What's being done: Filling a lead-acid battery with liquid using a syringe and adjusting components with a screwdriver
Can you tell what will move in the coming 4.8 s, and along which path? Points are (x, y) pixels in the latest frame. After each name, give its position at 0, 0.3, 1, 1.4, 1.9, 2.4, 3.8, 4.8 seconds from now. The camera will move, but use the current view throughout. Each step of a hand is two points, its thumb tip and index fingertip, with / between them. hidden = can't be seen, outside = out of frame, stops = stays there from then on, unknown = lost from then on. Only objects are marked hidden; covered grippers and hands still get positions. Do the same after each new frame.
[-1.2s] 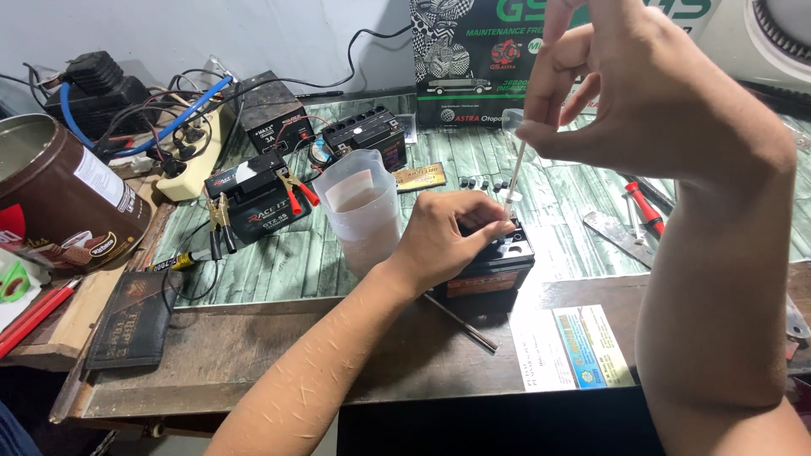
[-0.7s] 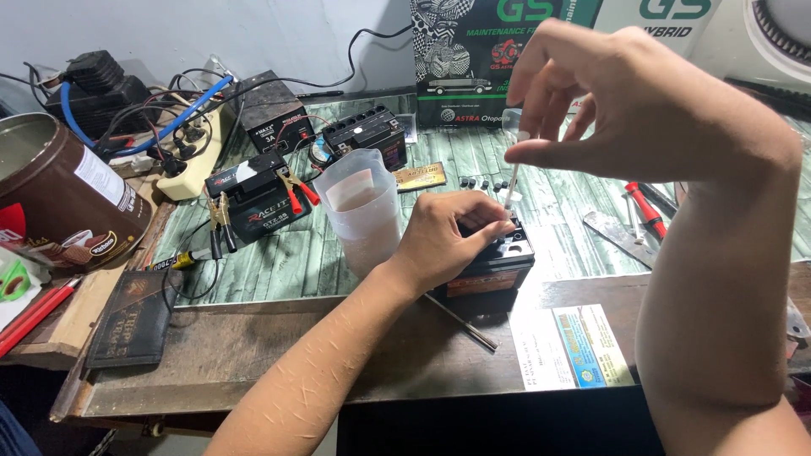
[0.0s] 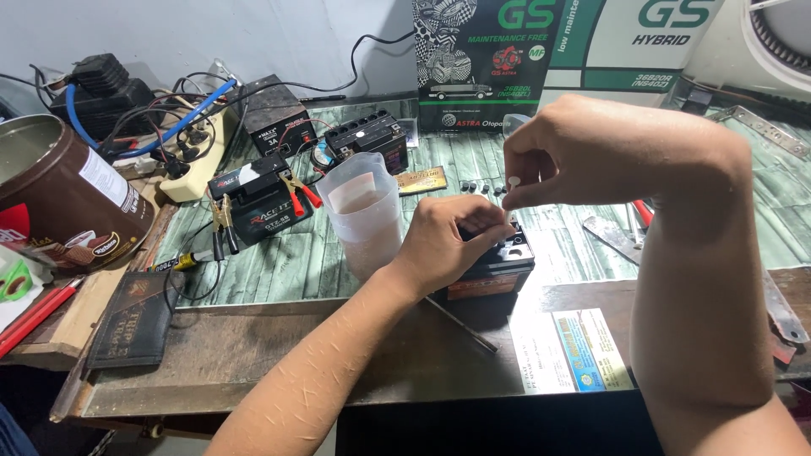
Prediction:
right hand: (515, 205)/(541, 194) (520, 194)/(544, 193) (525, 165)/(539, 162) (517, 157)/(533, 151) (523, 152)/(534, 147) (521, 149)/(535, 143) (521, 152)/(538, 145) (522, 189)/(523, 167)

